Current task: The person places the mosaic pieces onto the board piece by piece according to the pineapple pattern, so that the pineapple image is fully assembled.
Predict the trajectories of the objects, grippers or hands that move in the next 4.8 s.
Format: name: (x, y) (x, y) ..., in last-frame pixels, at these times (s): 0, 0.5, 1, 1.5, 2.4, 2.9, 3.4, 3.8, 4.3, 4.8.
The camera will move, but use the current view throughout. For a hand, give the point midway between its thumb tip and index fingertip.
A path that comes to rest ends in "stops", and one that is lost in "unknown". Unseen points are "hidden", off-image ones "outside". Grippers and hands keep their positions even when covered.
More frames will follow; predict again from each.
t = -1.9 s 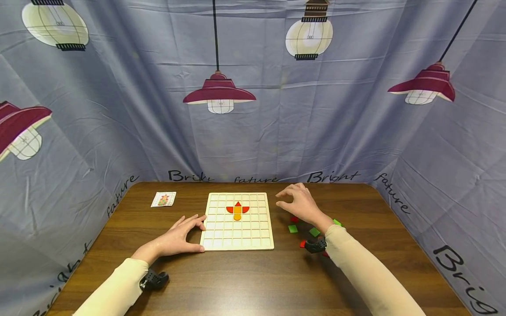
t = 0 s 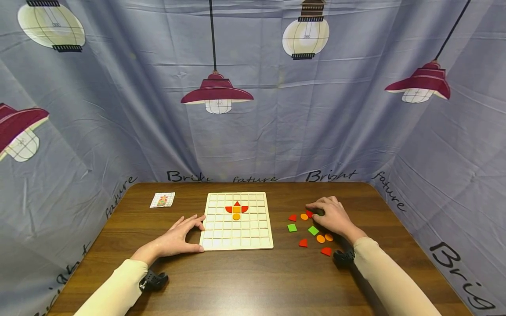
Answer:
red quarter-circle mosaic piece: (309, 214) (310, 213) (309, 213) (310, 212) (310, 213) (310, 213) (279, 207) (249, 215) (245, 216) (244, 216)
right hand: (315, 212) (317, 215) (312, 215) (312, 214) (317, 214) (316, 214) (285, 210) (255, 216) stops

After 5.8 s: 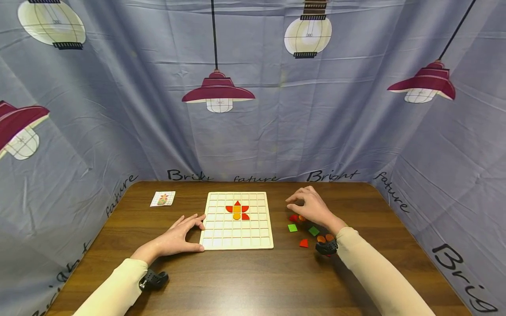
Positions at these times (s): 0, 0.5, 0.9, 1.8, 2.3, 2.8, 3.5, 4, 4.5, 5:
red quarter-circle mosaic piece: (293, 218) (293, 218) (293, 218) (290, 217) (290, 216) (291, 219) (291, 220) (279, 210) (238, 212) (229, 216)
right hand: (292, 205) (306, 214) (300, 219) (296, 218) (292, 220) (298, 219) (297, 221) (284, 213) (246, 214) (236, 217)

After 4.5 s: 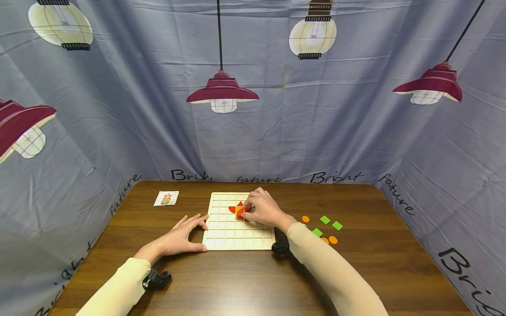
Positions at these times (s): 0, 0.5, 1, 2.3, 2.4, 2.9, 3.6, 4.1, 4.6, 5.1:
red quarter-circle mosaic piece: (241, 212) (232, 216) stops
right hand: (248, 214) (239, 218) (238, 218) (310, 202) (317, 203) (336, 215) (342, 227) stops

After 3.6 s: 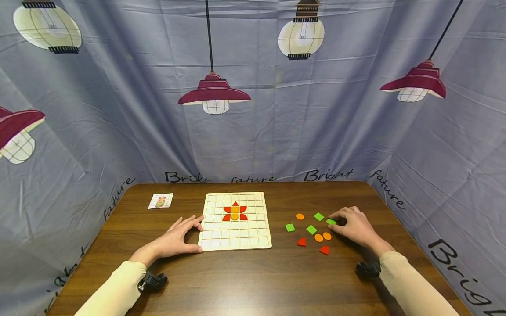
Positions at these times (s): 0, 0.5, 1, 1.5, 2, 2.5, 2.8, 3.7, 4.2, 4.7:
green square mosaic piece: (331, 222) (330, 221) (330, 220) (329, 220) (299, 212) (249, 217) (238, 224) stops
right hand: (335, 223) (338, 223) (339, 223) (338, 222) (307, 214) (258, 219) (246, 224) (243, 225) (242, 225) (265, 213)

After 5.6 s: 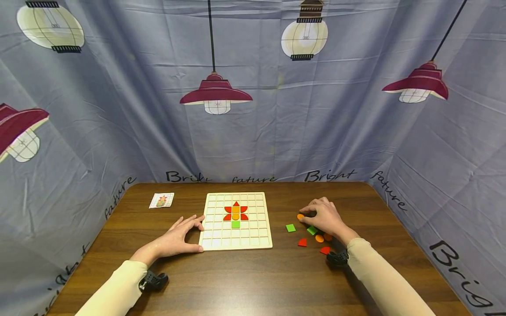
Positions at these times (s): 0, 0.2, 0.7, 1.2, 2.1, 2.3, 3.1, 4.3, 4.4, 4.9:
orange round mosaic piece: (300, 217) (300, 217) (301, 217) (301, 217) (296, 214) (286, 213) (253, 223) (245, 224) stops
right hand: (305, 217) (305, 219) (305, 219) (305, 219) (301, 217) (292, 216) (258, 225) (251, 224) (254, 222) (288, 207)

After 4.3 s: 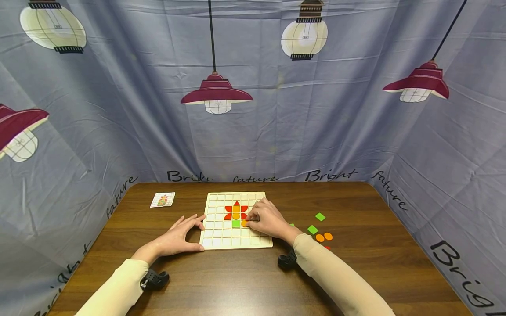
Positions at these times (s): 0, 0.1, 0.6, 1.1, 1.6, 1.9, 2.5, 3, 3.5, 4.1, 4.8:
orange round mosaic piece: (328, 236) (328, 236) (328, 236) (328, 236) (328, 236) (328, 236) (328, 236) (328, 236) (323, 225) (260, 217) (228, 225)
right hand: (252, 224) (254, 221) (289, 207) (317, 211) (329, 232) (332, 237) (333, 238) (333, 238) (327, 227) (265, 219) (232, 226)

